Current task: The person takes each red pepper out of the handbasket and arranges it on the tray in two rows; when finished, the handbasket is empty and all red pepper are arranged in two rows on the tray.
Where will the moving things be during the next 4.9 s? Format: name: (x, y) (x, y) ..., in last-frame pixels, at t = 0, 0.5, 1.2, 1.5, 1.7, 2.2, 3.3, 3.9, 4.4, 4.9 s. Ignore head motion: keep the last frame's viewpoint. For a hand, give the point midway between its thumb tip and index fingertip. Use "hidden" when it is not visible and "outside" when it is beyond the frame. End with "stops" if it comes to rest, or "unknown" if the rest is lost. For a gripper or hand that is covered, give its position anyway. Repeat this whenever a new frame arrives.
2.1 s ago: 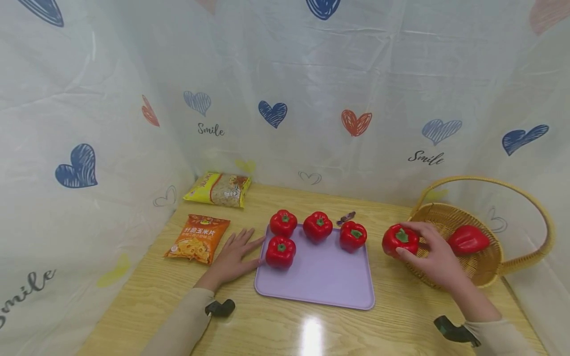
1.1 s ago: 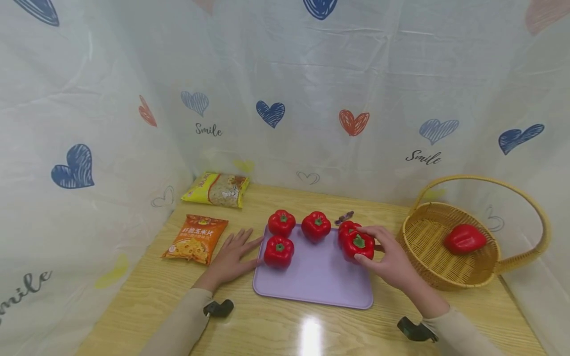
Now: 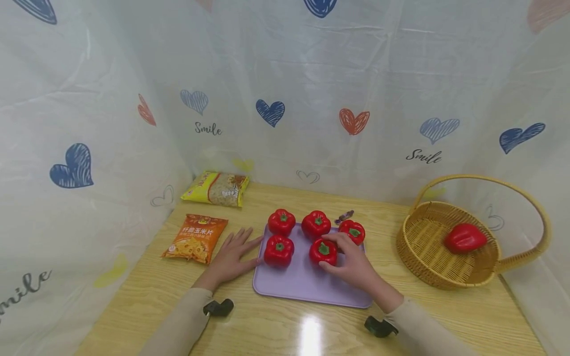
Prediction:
right hand: (319, 254) (311, 257) (310, 258) (311, 257) (314, 256) (325, 254) (371, 246) (403, 237) (427, 234) (453, 228)

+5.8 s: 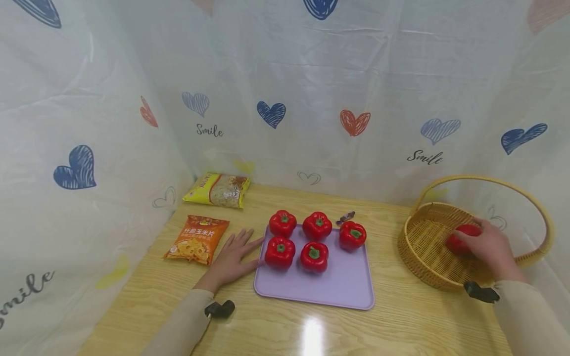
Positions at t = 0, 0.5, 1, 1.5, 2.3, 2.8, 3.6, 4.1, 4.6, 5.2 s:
red bell pepper: (464, 239) (460, 242) (459, 245) (457, 246) (456, 248) (456, 247) (453, 243) (448, 238) (443, 237) (435, 237)
right hand: (470, 227) (461, 231) (462, 232) (458, 235) (456, 238) (457, 239) (457, 235) (452, 236) (447, 237) (441, 238)

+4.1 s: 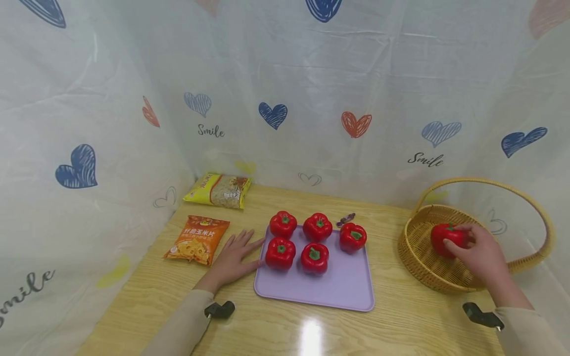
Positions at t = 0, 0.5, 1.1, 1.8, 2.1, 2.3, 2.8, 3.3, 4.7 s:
red bell pepper: (449, 240) (443, 239) (436, 239) (426, 241) (419, 242) (414, 244) (396, 250) (378, 258) (353, 263)
right hand: (452, 238) (447, 239) (441, 240) (432, 243) (426, 247) (420, 249) (401, 257) (382, 265) (358, 267)

